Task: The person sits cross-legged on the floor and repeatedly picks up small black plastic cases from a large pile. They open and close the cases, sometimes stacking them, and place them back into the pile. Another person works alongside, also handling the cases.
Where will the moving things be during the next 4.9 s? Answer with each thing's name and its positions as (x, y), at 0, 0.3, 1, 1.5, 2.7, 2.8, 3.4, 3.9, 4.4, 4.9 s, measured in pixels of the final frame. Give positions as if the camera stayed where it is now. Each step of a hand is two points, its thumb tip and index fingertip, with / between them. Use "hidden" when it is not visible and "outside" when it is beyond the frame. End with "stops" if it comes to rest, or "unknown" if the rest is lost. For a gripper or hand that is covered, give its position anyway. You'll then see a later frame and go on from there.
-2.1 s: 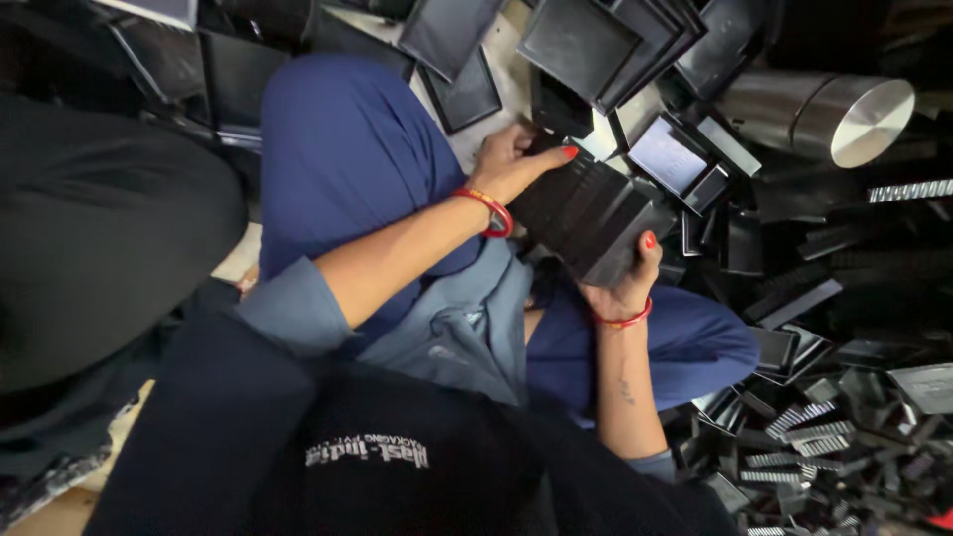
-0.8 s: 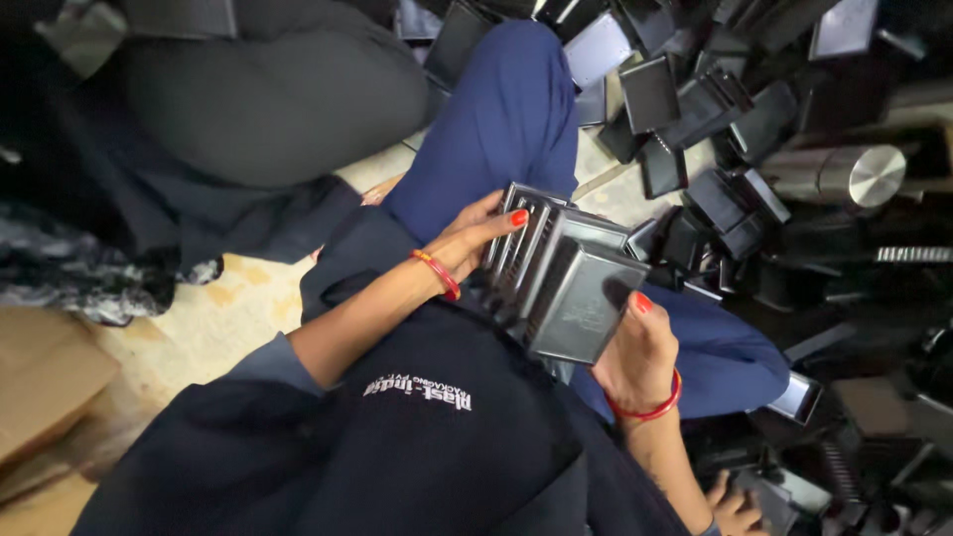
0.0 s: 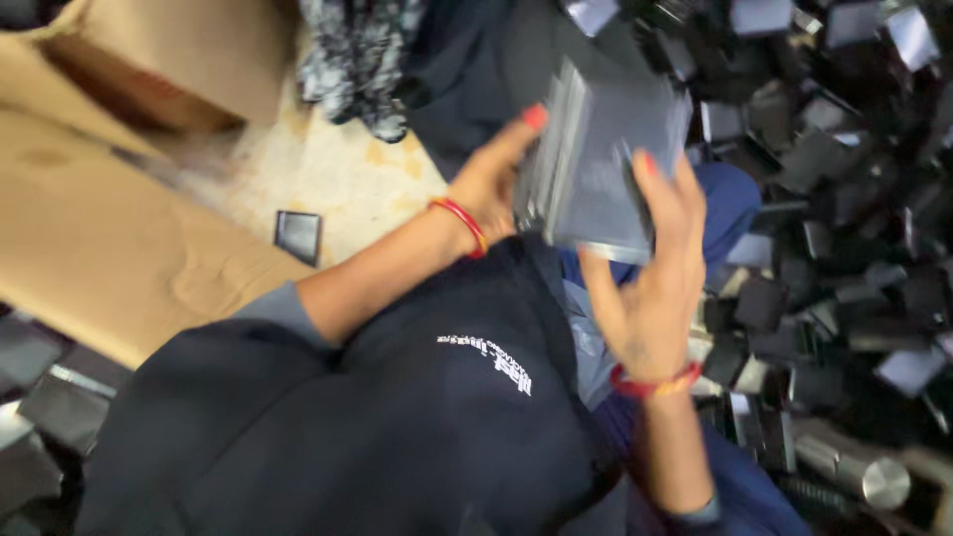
stack of black plastic cases: (603, 161) outside hidden hidden hidden hidden hidden hidden hidden hidden
left hand: (523, 127)/(558, 136) outside outside outside (592, 369)/(579, 350) (594, 376)/(581, 359) (665, 286)/(659, 291) (649, 362)/(647, 364) (645, 367)/(650, 365) (632, 358)/(638, 353)

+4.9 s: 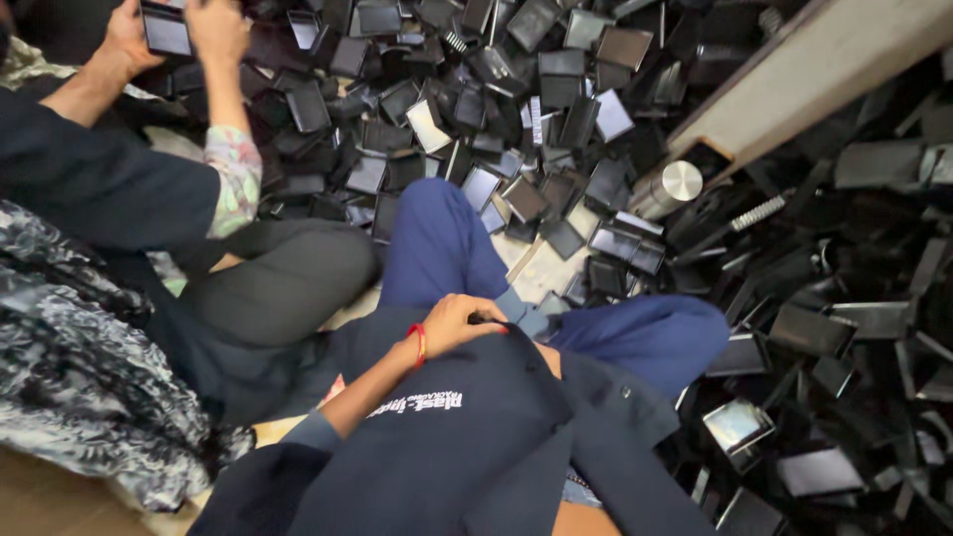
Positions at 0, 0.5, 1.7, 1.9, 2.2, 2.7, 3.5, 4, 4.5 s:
black plastic case: (563, 238) (563, 238) (563, 238) (563, 238) (563, 238) (563, 238) (563, 238) (563, 238) (523, 256)
left hand: (501, 330)/(502, 321) (501, 342)/(500, 333) (489, 345)/(490, 334) (491, 343)/(492, 330) (483, 351)/(488, 344) (467, 372)/(484, 363) (485, 347)/(489, 339) (378, 214)/(390, 194) unknown
right hand: (501, 361)/(502, 348) (514, 363)/(514, 350) (499, 360)/(494, 354) (498, 361)/(497, 354) (499, 369)/(500, 360) (498, 378)/(493, 351) (497, 375)/(499, 366) (519, 265)/(526, 246) (517, 281)/(518, 271)

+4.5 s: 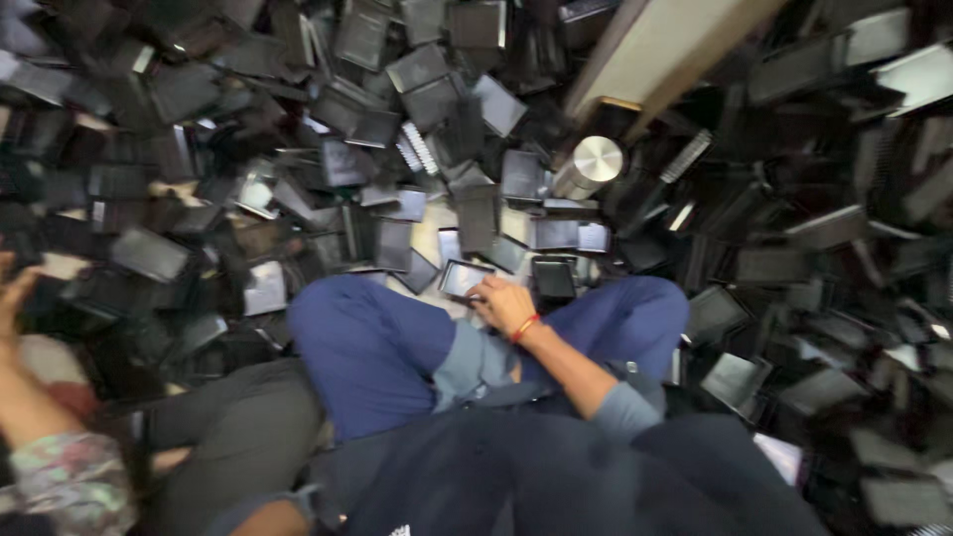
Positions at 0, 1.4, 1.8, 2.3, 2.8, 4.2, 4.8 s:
black plastic case: (465, 278) (437, 274) (442, 270) (459, 307) (469, 320) (478, 299) hidden
black plastic case half: hidden (469, 128) (460, 165) (482, 308) (486, 316) hidden hidden
right hand: (470, 302)/(467, 292) (454, 169)/(460, 162) (476, 190)/(480, 176) (468, 328)/(480, 276) (482, 301)/(476, 274) (495, 291)/(497, 260) (457, 275)/(460, 256)

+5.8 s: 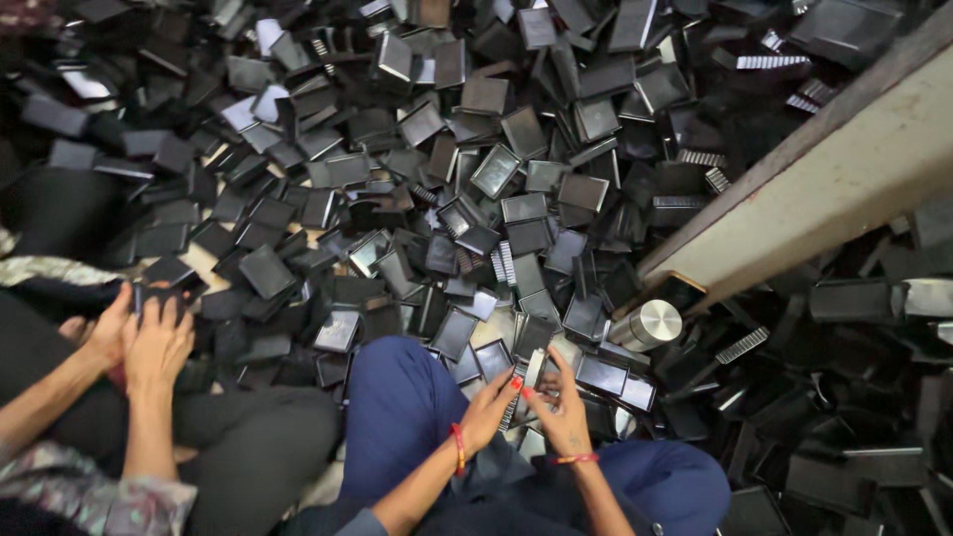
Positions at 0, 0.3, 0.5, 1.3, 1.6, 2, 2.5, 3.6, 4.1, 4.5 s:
black case with ribbed edge: (520, 390) (519, 401) (524, 410) (519, 414) (516, 417) (545, 457) (539, 420) (513, 411) stops
black plastic case: (493, 360) (493, 360) (493, 360) (493, 360) (493, 360) (493, 360) (493, 360) (513, 368) (476, 356) (479, 352)
left hand: (514, 381)/(518, 368) (503, 382)/(517, 384) (511, 395)/(517, 389) (513, 402)/(510, 384) (529, 434)/(515, 395) (524, 462)/(524, 438) (521, 428)/(519, 411) (496, 361)/(502, 357) (471, 332)/(490, 344) (478, 320)/(492, 326)
right hand: (530, 393)/(553, 353) (530, 403)/(545, 365) (529, 409)/(539, 375) (530, 400)/(529, 376) (526, 408)/(529, 387) (563, 449)/(565, 438) (562, 424)/(571, 404) (518, 376)/(523, 365) (517, 337)/(515, 330) (531, 323)/(531, 319)

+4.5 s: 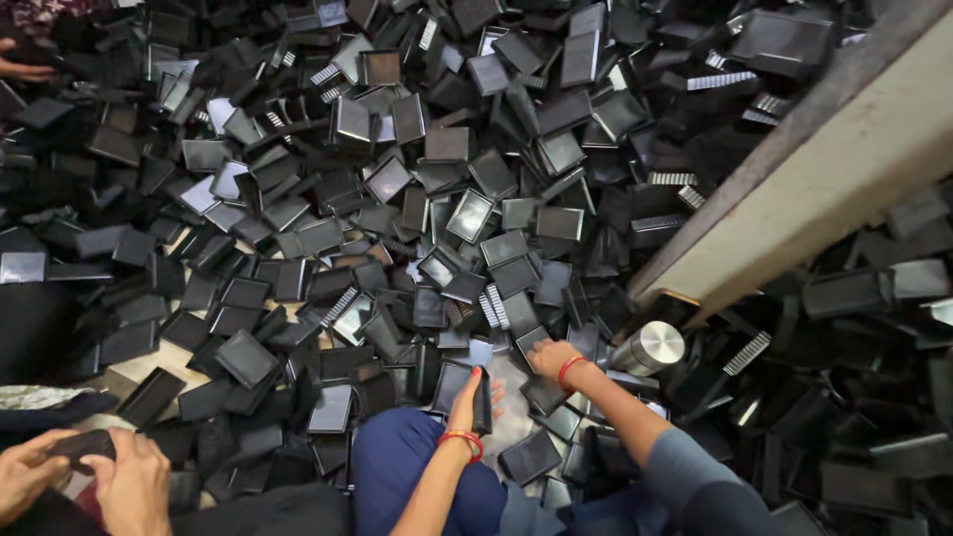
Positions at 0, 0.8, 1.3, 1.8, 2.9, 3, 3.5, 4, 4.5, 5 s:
black plastic case: (481, 402) (479, 408) (506, 416) (497, 430) (543, 450) (555, 473) (568, 524) (534, 463) stops
black plastic case half: hidden (543, 397) (530, 392) (534, 425) hidden hidden hidden hidden hidden hidden
black plastic case: hidden hidden hidden hidden hidden hidden (549, 419) (549, 419) (557, 405) (586, 403)
left hand: (475, 367)/(489, 370) (461, 376)/(486, 380) (488, 380)/(506, 379) (482, 395)/(500, 388) (541, 445)/(532, 413) (559, 469)/(549, 427) (562, 526)/(548, 491) (527, 466)/(518, 437) (519, 432)/(513, 408) (534, 360)/(521, 362)
right hand: (529, 360)/(528, 355) (540, 380)/(534, 355) (537, 397)/(550, 389) (538, 417)/(545, 403) (544, 434)/(539, 419) (558, 428)/(560, 421) (583, 491)/(583, 484) (553, 453)/(561, 444) (571, 403)/(581, 394) (590, 405)/(587, 399)

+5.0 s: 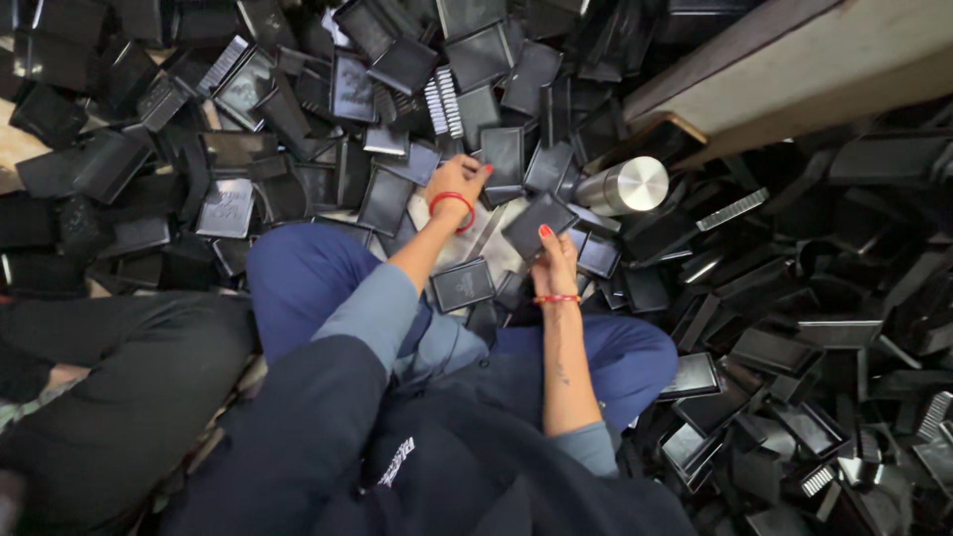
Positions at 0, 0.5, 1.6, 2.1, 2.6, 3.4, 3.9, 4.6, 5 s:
black plastic case: (538, 228) (526, 210) (499, 246) (515, 283) (489, 267) (461, 280) (461, 280) (461, 280) hidden
black plastic case half: hidden hidden hidden hidden hidden hidden (413, 117) (385, 228) (447, 242)
black plastic case half: hidden hidden (496, 172) (496, 172) (496, 172) (496, 172) (489, 166) (470, 213) (478, 266)
left hand: (492, 168)/(477, 168) (503, 225)/(484, 196) (490, 235)/(489, 207) (516, 306)/(508, 259) (465, 255)/(462, 232) (443, 123)/(447, 110) (391, 154)/(376, 122) (364, 186)/(403, 183) (433, 221)/(447, 213)
right hand: (542, 229)/(541, 222) (521, 229)/(536, 244) (504, 247)/(517, 212) (534, 253)/(534, 240) (517, 256)/(516, 255) (495, 263)/(497, 252) (475, 194)/(494, 169) (457, 226)/(483, 174) (477, 245)/(485, 210)

